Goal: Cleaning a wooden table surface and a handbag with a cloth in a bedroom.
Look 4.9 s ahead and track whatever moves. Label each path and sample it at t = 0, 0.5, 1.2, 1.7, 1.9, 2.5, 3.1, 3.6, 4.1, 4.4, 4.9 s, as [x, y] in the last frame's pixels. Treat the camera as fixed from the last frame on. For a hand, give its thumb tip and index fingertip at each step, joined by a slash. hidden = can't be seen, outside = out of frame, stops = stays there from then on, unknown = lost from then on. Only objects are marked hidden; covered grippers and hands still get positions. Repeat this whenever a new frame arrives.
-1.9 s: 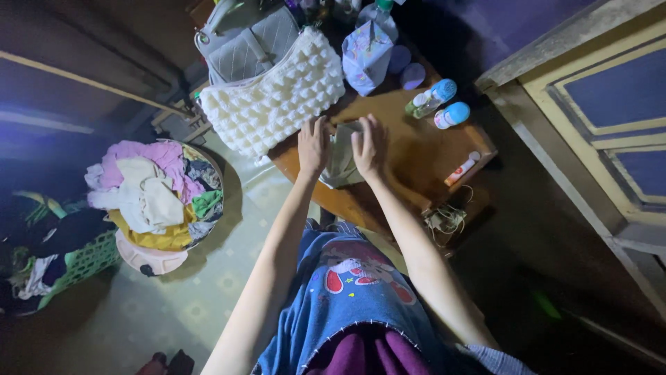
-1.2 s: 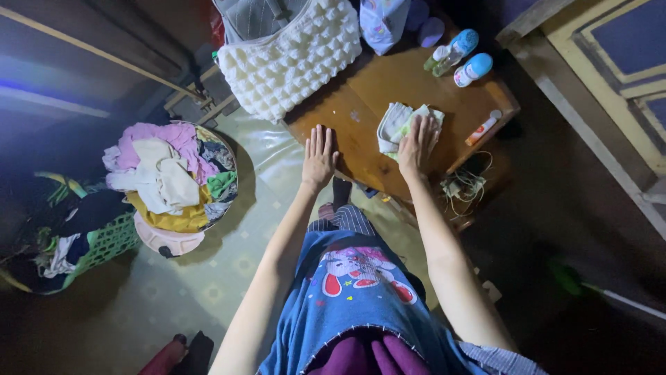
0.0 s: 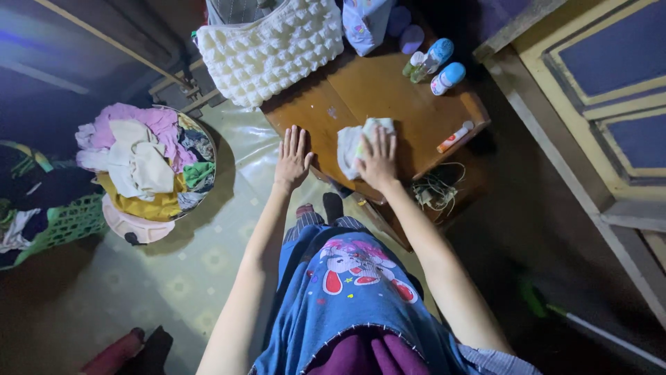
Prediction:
folded white and pale green cloth: [365, 147] [382, 137] [415, 128] [366, 150] [361, 153] [365, 138] [361, 113] [330, 120] [320, 114] [314, 121] [348, 123]
left hand: [312, 153]/[301, 129] [319, 154]/[300, 129] [321, 154]/[299, 129] [320, 152]/[298, 131] [321, 153]/[298, 131] [316, 156]/[299, 133] [285, 147]/[272, 130] [279, 155]/[263, 140] [276, 157]/[259, 142] [276, 159]/[260, 143] [301, 152]/[286, 133]
right hand: [356, 159]/[364, 132] [381, 148]/[380, 123] [405, 132]/[430, 108] [357, 159]/[369, 128] [356, 166]/[360, 135] [356, 148]/[365, 117] [353, 120]/[363, 91] [323, 130]/[327, 99] [316, 124]/[311, 94] [309, 130]/[308, 99] [348, 133]/[343, 104]

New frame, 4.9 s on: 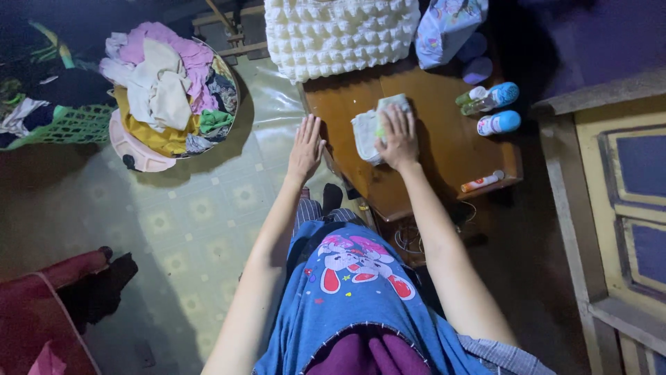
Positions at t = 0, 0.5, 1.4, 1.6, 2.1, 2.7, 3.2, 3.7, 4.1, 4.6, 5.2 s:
folded white and pale green cloth: [381, 129] [385, 141] [441, 154] [453, 156] [404, 158] [436, 161] [380, 158] [415, 160] [389, 162] [413, 154] [403, 150]
left hand: [324, 141]/[317, 118] [338, 149]/[327, 121] [347, 151]/[339, 124] [350, 152]/[340, 125] stops
right hand: [377, 139]/[383, 109] [378, 146]/[388, 121] [432, 154]/[456, 137] [442, 156]/[470, 140] [392, 164]/[414, 139] [425, 164]/[451, 142] [371, 166]/[384, 137] [408, 168]/[421, 139] [382, 172]/[391, 143] [404, 160]/[419, 133] [395, 156]/[407, 128]

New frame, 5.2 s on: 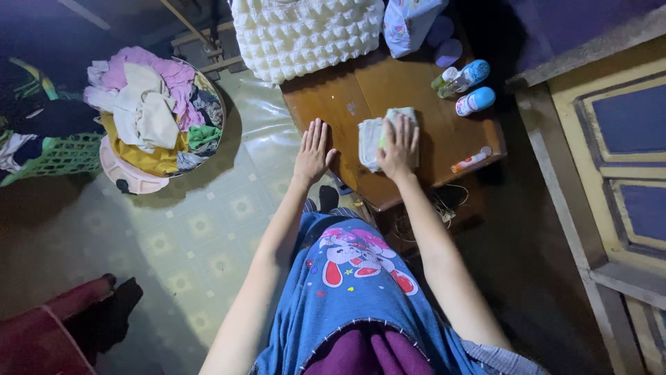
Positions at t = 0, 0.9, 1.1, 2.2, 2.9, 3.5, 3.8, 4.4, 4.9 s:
folded white and pale green cloth: [387, 139] [363, 137] [343, 141] [335, 129] [359, 108] [319, 114] [342, 99] [309, 130] [376, 115]
left hand: [336, 149]/[322, 123] [316, 140]/[306, 116] [309, 135]/[299, 111] [301, 133]/[293, 106] [301, 132]/[295, 108] [278, 142]/[269, 119] [273, 144]/[262, 123] [277, 146]/[266, 124] [283, 154]/[273, 132]
right hand: [380, 146]/[388, 117] [354, 141]/[365, 115] [338, 151]/[340, 123] [330, 138]/[329, 109] [350, 114]/[362, 86] [315, 119]/[312, 89] [333, 103]/[344, 74] [308, 146]/[298, 118] [369, 120]/[379, 93]

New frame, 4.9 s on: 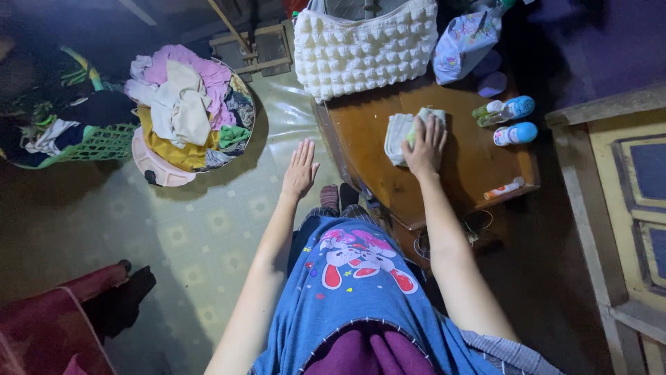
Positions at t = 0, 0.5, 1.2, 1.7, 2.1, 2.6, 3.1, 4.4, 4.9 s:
folded white and pale green cloth: [413, 135] [378, 152] [424, 164] [415, 182] [443, 175] [429, 177] [439, 178] [401, 185] [440, 176]
left hand: [318, 164]/[311, 142] [328, 171]/[320, 148] [373, 181]/[365, 157] [381, 186]/[370, 162] [382, 187]/[370, 161] [381, 188]/[370, 162] [382, 189]/[370, 162] [374, 187]/[371, 163] [375, 187]/[372, 163]
right hand: [405, 139]/[419, 114] [372, 159]/[378, 132] [415, 169]/[427, 144] [405, 189]/[416, 163] [432, 178]/[449, 155] [418, 178]/[439, 157] [428, 181]/[446, 158] [393, 198]/[395, 170] [430, 178]/[448, 156]

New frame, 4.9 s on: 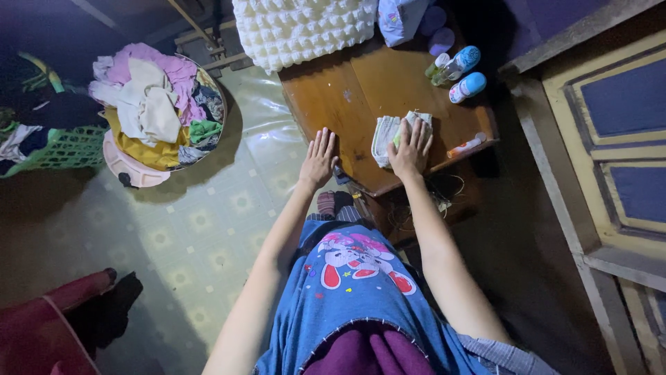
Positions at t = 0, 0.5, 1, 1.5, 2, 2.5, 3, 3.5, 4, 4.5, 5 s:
folded white and pale green cloth: [401, 139] [362, 145] [391, 122] [350, 125] [368, 88] [349, 94] [311, 114] [367, 79] [348, 105] [331, 138] [395, 114]
left hand: [338, 157]/[332, 132] [330, 151]/[323, 128] [318, 126]/[300, 106] [319, 124]/[301, 104] [320, 126]/[300, 106] [309, 129]/[290, 110] [285, 142]/[266, 126] [282, 148]/[264, 131] [286, 148]/[268, 131] [298, 153]/[281, 135] [298, 162]/[282, 143]
right hand: [391, 142]/[406, 117] [356, 157]/[358, 128] [381, 125]/[396, 101] [346, 136]/[341, 108] [360, 92]/[369, 64] [340, 100]/[348, 70] [309, 130]/[295, 106] [356, 82]/[371, 57] [341, 113]/[343, 83] [329, 152]/[319, 127] [386, 119]/[400, 95]

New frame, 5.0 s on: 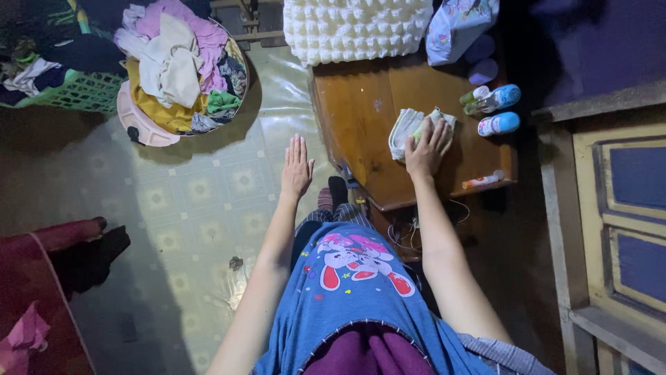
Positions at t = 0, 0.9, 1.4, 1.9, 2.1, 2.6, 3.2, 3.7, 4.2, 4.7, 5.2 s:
folded white and pale green cloth: [419, 133] [371, 159] [439, 159] [442, 157] [450, 155] [398, 158] [401, 155] [415, 153] [374, 149] [395, 131] [393, 119]
left hand: [313, 159]/[301, 138] [323, 164]/[313, 142] [349, 161]/[342, 137] [355, 163]/[344, 139] [353, 163]/[344, 139] [353, 164]/[345, 140] [350, 166]/[346, 141] [346, 163]/[345, 138] [336, 145]/[331, 122] [333, 131]/[325, 107] [332, 128]/[325, 104]
right hand: [409, 136]/[429, 116] [365, 170]/[367, 144] [427, 160]/[450, 139] [430, 157]/[453, 139] [439, 154]/[465, 138] [386, 161]/[403, 137] [392, 162]/[404, 136] [405, 154]/[426, 133] [367, 161]/[371, 133] [388, 137]/[397, 111] [384, 125]/[396, 98]

